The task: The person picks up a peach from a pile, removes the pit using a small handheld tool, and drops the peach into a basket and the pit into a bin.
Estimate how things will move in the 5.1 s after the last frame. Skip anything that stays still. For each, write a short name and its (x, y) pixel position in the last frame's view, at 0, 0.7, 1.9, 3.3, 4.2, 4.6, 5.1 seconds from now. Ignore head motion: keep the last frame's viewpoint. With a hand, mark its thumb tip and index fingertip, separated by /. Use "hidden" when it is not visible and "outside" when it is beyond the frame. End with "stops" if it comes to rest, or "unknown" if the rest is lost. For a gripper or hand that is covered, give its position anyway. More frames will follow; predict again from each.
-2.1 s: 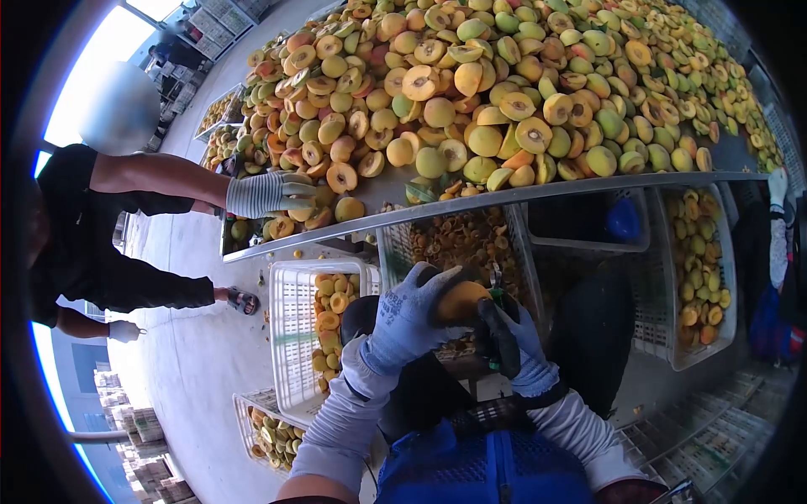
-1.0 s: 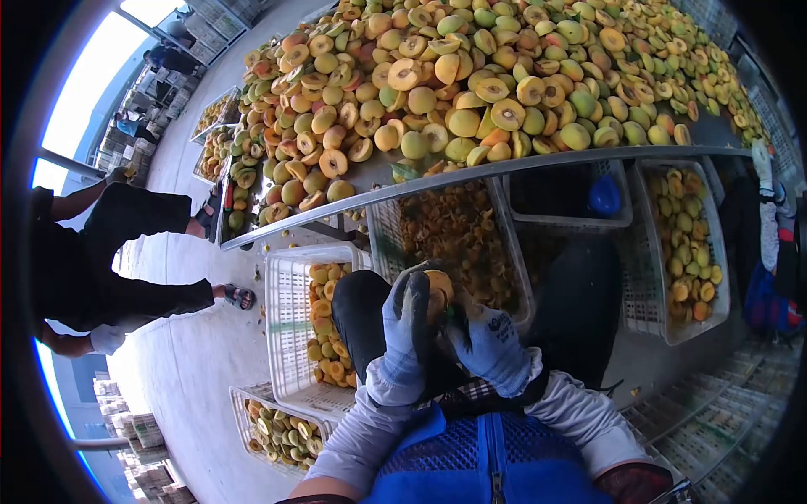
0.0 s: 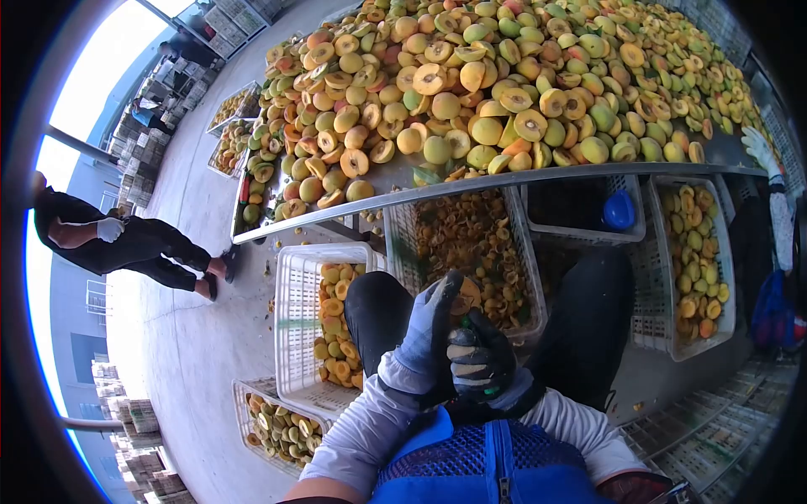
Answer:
green-handled pitting tool: (464, 323) (486, 318) (491, 259) (469, 330) (473, 320) (470, 333) (466, 332)
yellow peach half: (463, 296) (412, 300) hidden hidden hidden hidden hidden
yellow peach half: (354, 163) (354, 163) (460, 264) (461, 304) (463, 294) (458, 301) (453, 306)
peach pit: (463, 302) (504, 289) hidden hidden hidden hidden hidden
peach pit: (354, 163) (354, 163) (461, 264) (465, 311) hidden hidden hidden
left hand: (456, 276)/(466, 280) (411, 295)/(404, 283) (457, 294)/(457, 233) (459, 289)/(464, 282) (472, 295)/(471, 272) (478, 303)/(475, 279) (470, 297)/(474, 291)
right hand: (475, 312)/(471, 339) (496, 305)/(492, 325) (475, 274)/(475, 269) (468, 335)/(468, 320) (487, 312)/(471, 345) (483, 320)/(471, 354) (479, 324)/(465, 352)

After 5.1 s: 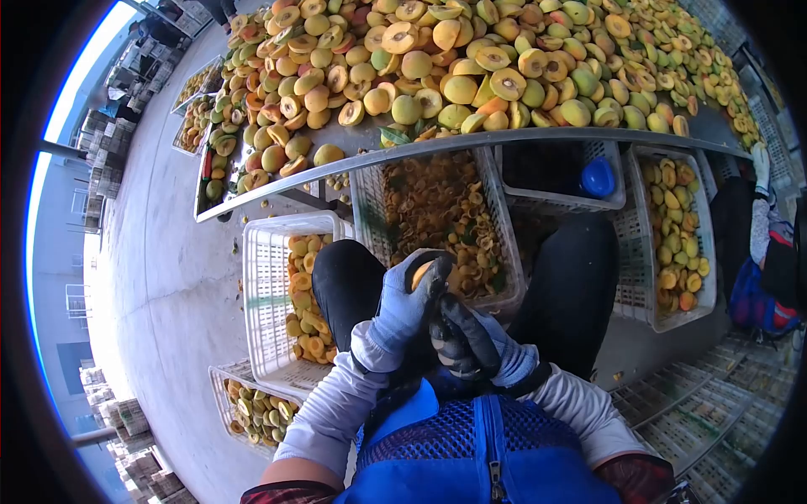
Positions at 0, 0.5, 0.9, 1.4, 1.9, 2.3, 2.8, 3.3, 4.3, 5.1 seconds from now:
green-handled pitting tool: (441, 302) (450, 295) (415, 288) (442, 239) (416, 260) (427, 289) (430, 304) (432, 290) (410, 288) (440, 250)
yellow peach half: (426, 275) (407, 284) hidden hidden hidden hidden hidden hidden hidden hidden
yellow-green peach half: (328, 156) (328, 156) (328, 156) (354, 145) (393, 243) (413, 265) (432, 271) (304, 286) hidden hidden
orange-yellow peach half: (294, 166) (294, 166) (294, 166) (294, 166) (294, 166) (294, 166) (294, 166) (294, 166) (296, 141) (402, 284)
peach pit: hidden (443, 270) (408, 271) (440, 221) hidden hidden hidden hidden hidden hidden
peach pit: hidden hidden hidden hidden (397, 245) (413, 272) (427, 281) (425, 271) hidden hidden
left hand: (445, 264)/(448, 258) (400, 266)/(403, 253) (314, 199)/(294, 193) (359, 150)/(356, 136) (378, 228)/(390, 213) (408, 249)/(411, 236) (417, 255)/(432, 247) (289, 265)/(300, 252) (311, 154)/(295, 140) (388, 251)/(393, 238)
right hand: (456, 294)/(442, 325) (458, 282)/(447, 319) (425, 283)/(402, 300) (454, 234)/(430, 256) (412, 273)/(420, 256) (420, 304)/(427, 279) (439, 292)/(428, 328) (446, 282)/(437, 312) (416, 274)/(406, 281) (432, 270)/(428, 251)

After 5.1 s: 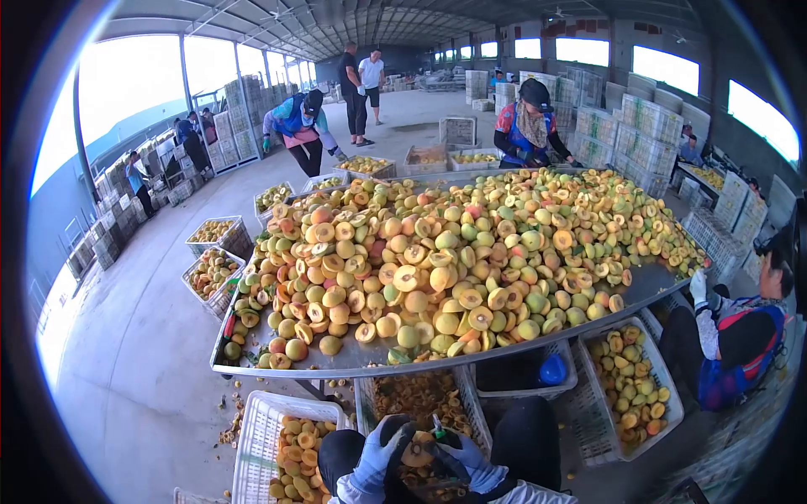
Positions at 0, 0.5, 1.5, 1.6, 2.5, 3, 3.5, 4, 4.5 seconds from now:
green-handled pitting tool: (439, 431) (452, 431) hidden hidden hidden hidden (439, 454) (449, 449) (445, 436)
orange-yellow peach half: (417, 449) (434, 420) (436, 426) (432, 428) (437, 433) (442, 434) (431, 440) (403, 438) hidden
peach pit: (417, 449) (431, 424) hidden hidden hidden hidden hidden (445, 437) hidden
left hand: (410, 429)/(411, 422) (436, 424)/(432, 406) (433, 417)/(437, 418) (429, 421)/(429, 418) (425, 428)/(427, 420) (438, 429)/(436, 420) (439, 432)/(441, 425) (394, 430)/(386, 421) (416, 342)/(394, 335)
right hand: (434, 443)/(429, 433) (453, 440)/(456, 433) (432, 455)/(430, 448) (432, 458)/(426, 454) (439, 457)/(437, 447) (445, 454)/(432, 457) (450, 454)/(441, 473) (457, 444)/(456, 460) (449, 437)/(436, 448)

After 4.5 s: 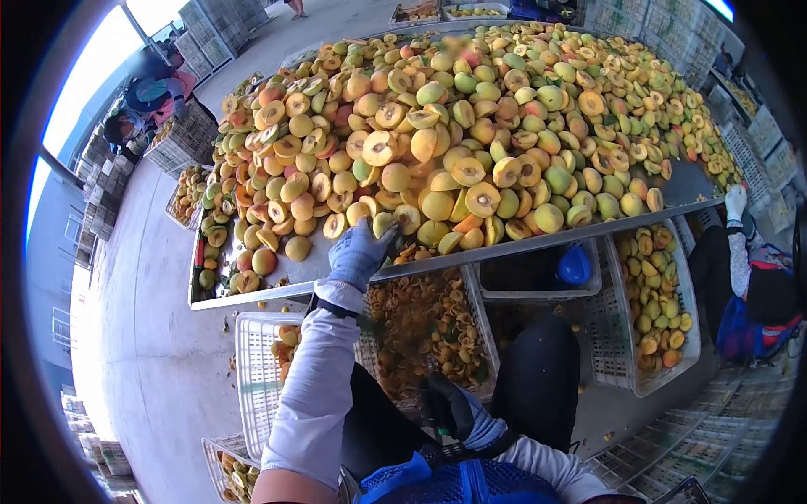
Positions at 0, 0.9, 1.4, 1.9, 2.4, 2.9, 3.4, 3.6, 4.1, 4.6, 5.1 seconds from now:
green-handled pitting tool: (432, 375) (427, 378) (435, 380) (425, 422) (438, 399) (439, 374) (421, 409) (424, 413) (421, 425) (419, 436) (429, 409)
green peach half: (385, 226) (393, 389) (395, 398) (405, 411) (420, 397) (409, 400) (399, 404) (405, 406) (409, 412) (413, 418) (277, 376)
peach pit: hidden (398, 389) (402, 401) (406, 413) (406, 411) (405, 409) (405, 407) (406, 409) (409, 416) (411, 422) (429, 393)
left hand: (393, 239)/(365, 230) (395, 404)/(389, 361) (374, 380)/(396, 373) (386, 396)/(404, 380) (403, 392)/(412, 376) (407, 387)/(410, 374) (387, 391)/(400, 376) (396, 393)/(405, 378) (405, 406)/(412, 391) (412, 405)/(424, 397) (286, 371)/(279, 362)
right hand: (436, 378)/(421, 390) (425, 388)/(416, 377) (435, 395)/(428, 381) (418, 432)/(428, 416) (429, 413)/(440, 391) (437, 381)/(443, 377) (416, 420)/(425, 410) (420, 424)/(428, 408) (423, 434)/(418, 433) (428, 424)/(422, 453) (438, 398)/(426, 420)

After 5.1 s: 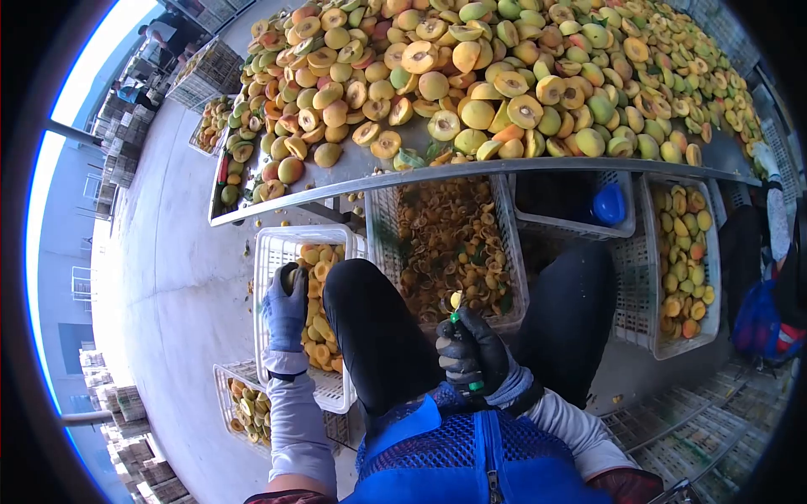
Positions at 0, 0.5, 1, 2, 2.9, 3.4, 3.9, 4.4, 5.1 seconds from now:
green-handled pitting tool: (455, 319) (469, 278) (451, 283) (443, 328) (472, 274) (454, 282) (444, 306) (448, 328) (468, 299)
yellow peach half: (386, 145) (394, 139) (445, 259) (447, 297) hidden hidden hidden hidden hidden
green peach half with stem: (409, 160) (409, 160) (409, 160) (409, 160) (437, 150) (441, 270) (441, 291) (444, 301) (401, 317)
peach pit: hidden hidden hidden hidden hidden (443, 268) (444, 287) (444, 307) (458, 280)
green leaf sprig: hidden hidden (430, 149) (430, 149) (446, 197) (458, 234) (446, 253) (433, 257) (402, 282)
left hand: (304, 273)/(297, 266) (407, 143)/(386, 127) (444, 239)/(451, 229) (440, 283)/(450, 273) (452, 160)/(443, 146) (430, 235)/(448, 245) (433, 270)/(450, 270) (438, 284)/(457, 282) (380, 279)/(400, 272)
right hand: (466, 308)/(451, 330) (476, 281)/(458, 296) (452, 294)/(464, 267) (456, 313)/(441, 348) (479, 267)/(462, 292) (456, 292)/(462, 271) (444, 330)/(451, 302) (458, 315)/(451, 345) (464, 305)/(447, 299)

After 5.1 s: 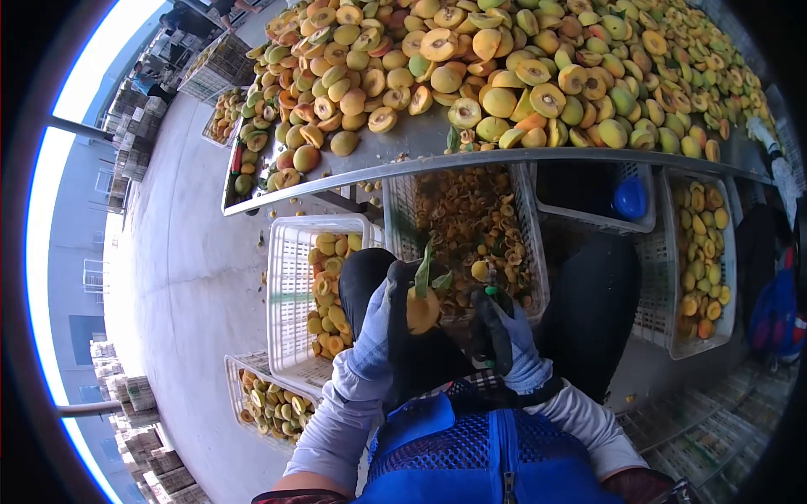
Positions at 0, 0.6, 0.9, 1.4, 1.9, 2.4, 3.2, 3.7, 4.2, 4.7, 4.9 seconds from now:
green-handled pitting tool: (490, 291) (499, 259) (483, 253) (499, 241) (510, 244) (520, 255) (477, 313) (493, 289) (480, 274) (478, 301) (481, 292)
green peach half with stem: (421, 309) (288, 249) hidden hidden hidden hidden hidden hidden hidden hidden hidden
pale green peach half: hidden hidden hidden hidden (392, 83) (481, 263) (470, 293) (474, 283) (456, 290) (445, 295) (440, 294)
green leaf sprig: (425, 271) (458, 245) hidden hidden hidden hidden hidden hidden hidden hidden hidden
left hand: (401, 268)/(421, 261) (318, 244)/(306, 235) (347, 82)/(323, 71) (374, 56)/(360, 42) (416, 119)/(415, 99) (442, 280)/(455, 267) (458, 281)/(471, 266) (463, 285)/(468, 266) (458, 280)/(461, 264) (432, 277)/(447, 266) (418, 265)/(447, 264)
right hand: (487, 297)/(469, 291) (483, 278)/(477, 278) (471, 261)/(467, 266) (490, 244)/(483, 254) (496, 245)/(489, 256) (497, 276)/(494, 260) (469, 328)/(483, 303) (475, 310)/(485, 290) (488, 280)/(488, 277) (461, 316)/(473, 303) (469, 312)/(481, 293)

